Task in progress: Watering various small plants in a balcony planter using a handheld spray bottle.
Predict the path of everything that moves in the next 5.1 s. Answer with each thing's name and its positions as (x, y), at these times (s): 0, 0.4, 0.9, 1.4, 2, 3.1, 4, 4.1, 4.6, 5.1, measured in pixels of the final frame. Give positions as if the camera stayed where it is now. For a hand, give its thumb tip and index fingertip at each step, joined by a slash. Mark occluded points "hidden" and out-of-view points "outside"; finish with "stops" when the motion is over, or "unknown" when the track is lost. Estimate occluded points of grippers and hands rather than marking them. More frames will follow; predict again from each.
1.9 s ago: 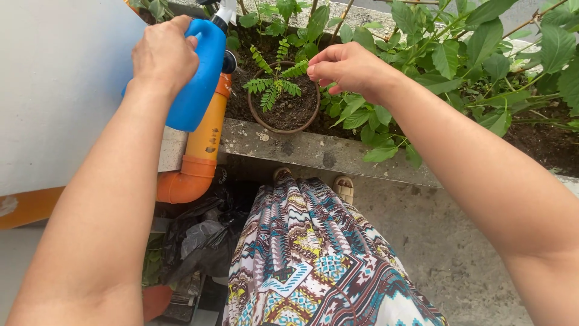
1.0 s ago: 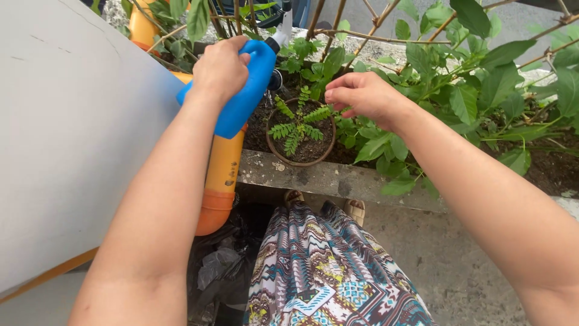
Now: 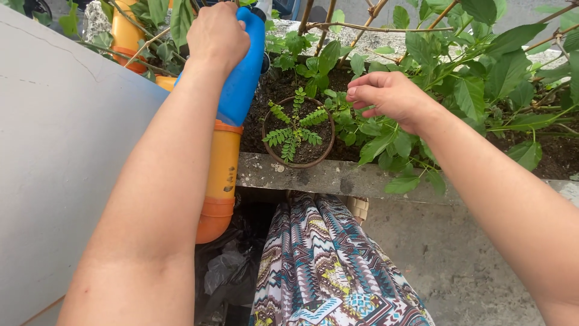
blue spray bottle: (235, 71) (241, 65) (252, 71) (228, 97) (219, 133) (227, 100) (283, 54) (293, 58) (383, 105) (433, 99)
left hand: (239, 23)/(236, 8) (251, 21)/(248, 5) (265, 24)/(263, 8) (239, 63)/(240, 44) (237, 101)/(238, 76) (242, 65)/(244, 42) (311, 36)/(313, 16) (322, 37)/(322, 18) (408, 59)/(405, 72) (465, 110)/(455, 93)
right hand: (351, 92)/(348, 91) (363, 89)/(358, 88) (384, 92)/(376, 93) (357, 107)/(352, 107) (343, 121)/(339, 119) (360, 119)/(354, 117) (390, 108)/(386, 106) (390, 102)/(381, 100) (420, 47)/(402, 51) (456, 61)/(451, 59)

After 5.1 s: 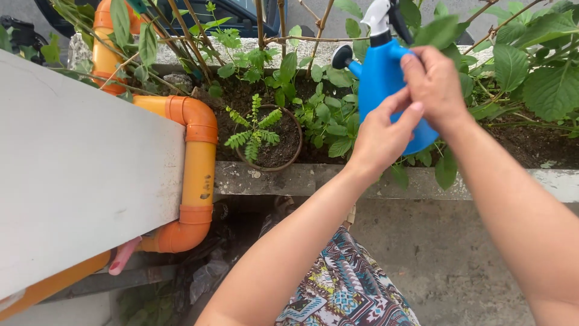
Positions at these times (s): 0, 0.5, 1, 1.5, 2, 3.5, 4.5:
blue spray bottle: (391, 95) (452, 92) (547, 67) (498, 85) (441, 80) (409, 76) (510, 96)
left hand: (414, 101)/(407, 88) (317, 130)/(321, 122) (374, 144)/(385, 115) (329, 124)/(327, 109) (303, 130)/(302, 126) (310, 120)/(310, 116) (359, 104)/(359, 92)
right hand: (405, 58)/(402, 57) (422, 65)/(433, 41) (522, 30)/(536, 5) (447, 67)/(453, 38) (386, 75)/(387, 53) (357, 72)/(362, 50) (452, 81)/(467, 46)

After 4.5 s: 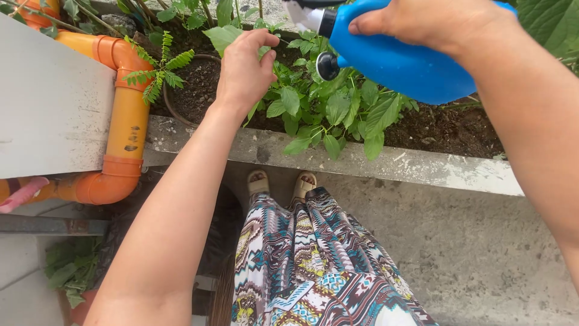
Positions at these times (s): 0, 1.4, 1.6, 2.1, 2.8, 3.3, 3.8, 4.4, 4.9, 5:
blue spray bottle: (414, 53) (427, 128) (431, 124) (522, 109) outside (545, 55) (510, 44) (503, 31) (473, 20) (466, 17)
left hand: (274, 54)/(276, 41) (308, 126)/(298, 106) (305, 127)/(298, 109) (372, 157)/(368, 149) (382, 93)/(359, 54) (358, 114)/(342, 77) (353, 108)/(351, 70) (347, 85)/(330, 48) (333, 101)/(315, 66) (333, 102)/(315, 67)
right hand: (353, 28)/outside (377, 99)/(395, 82) (383, 89)/(400, 71) (496, 67)/(517, 48) (543, 75)/(564, 45) (484, 52)/(504, 26) (453, 56)/(464, 30) (445, 41)/(460, 19) (419, 29)/(433, 3) (412, 26)/outside

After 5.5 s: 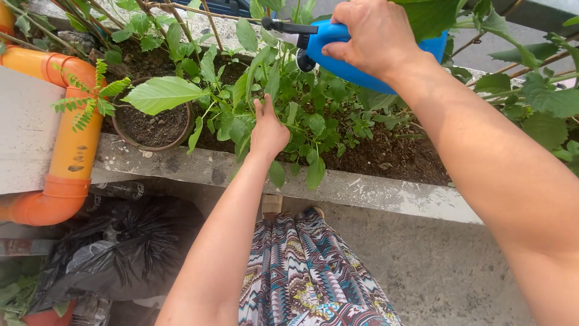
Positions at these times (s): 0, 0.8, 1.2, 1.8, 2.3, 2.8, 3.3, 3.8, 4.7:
blue spray bottle: (375, 53) (432, 77) (475, 97) (469, 139) (432, 143) (399, 142) (397, 138) (396, 129) (389, 134)
left hand: (276, 128)/(263, 93) (283, 126)/(275, 94) (294, 129)/(288, 97) (308, 138)/(303, 105) (303, 147)/(296, 115) (286, 153)/(287, 123) (278, 149)/(287, 121) (273, 150)/(279, 123) (269, 152)/(269, 136)
right hand: (326, 53)/(339, 26) (383, 59)/(396, 25) (422, 76)/(441, 43) (430, 115)/(444, 95) (390, 130)/(402, 110) (351, 136)/(361, 113) (348, 138)/(356, 112) (348, 144)/(354, 120) (337, 155)/(342, 132)

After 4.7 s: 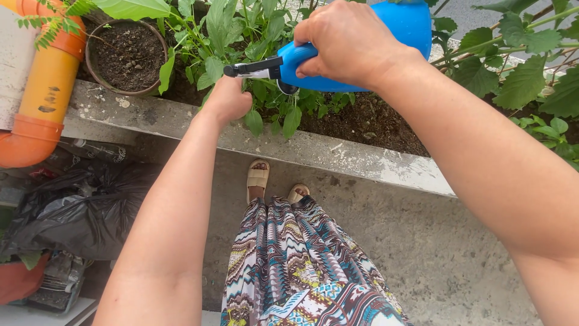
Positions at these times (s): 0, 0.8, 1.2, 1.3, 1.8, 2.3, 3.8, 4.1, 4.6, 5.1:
blue spray bottle: (355, 51) (374, 49) (452, 24) (464, 20) (471, 4) outside outside (332, 1) (392, 65) (466, 118)
left hand: (243, 95)/(245, 80) (248, 97)/(256, 66) (256, 90)/(264, 60) (261, 87)/(268, 58) (267, 76)/(272, 48) (262, 72)/(267, 44) (242, 82)/(238, 54) (242, 92)/(236, 64) (263, 97)/(260, 66) (305, 100)/(311, 77)
right hand: (303, 76)/(308, 48) (320, 60)/(326, 29) (390, 25)/outside (402, 19)/outside (411, 6)/outside (389, 8)/outside (290, 18)/outside (279, 34)/(285, 4) (349, 48)/(368, 22) (453, 74)/(455, 85)

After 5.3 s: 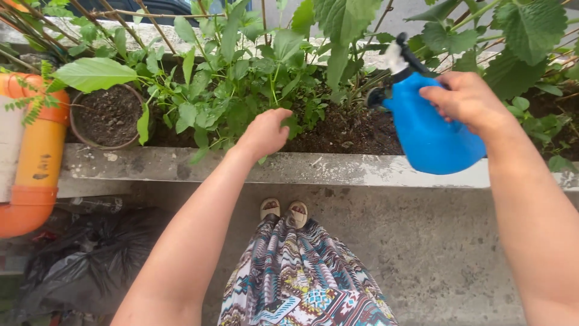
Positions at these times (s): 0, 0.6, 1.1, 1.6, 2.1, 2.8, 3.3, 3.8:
blue spray bottle: (432, 125) (457, 75) (469, 37) (469, 17) (467, 10) stops
left hand: (284, 129)/(289, 112) (300, 131)/(302, 118) (315, 122)/(313, 112) (320, 116)/(315, 107) (316, 121)/(311, 111) stops
right hand: (422, 93)/(429, 97) (426, 64)/(434, 37) (429, 37)/(432, 5) (427, 21)/outside (423, 13)/outside (423, 7)/outside (426, 6)/outside (426, 11)/outside

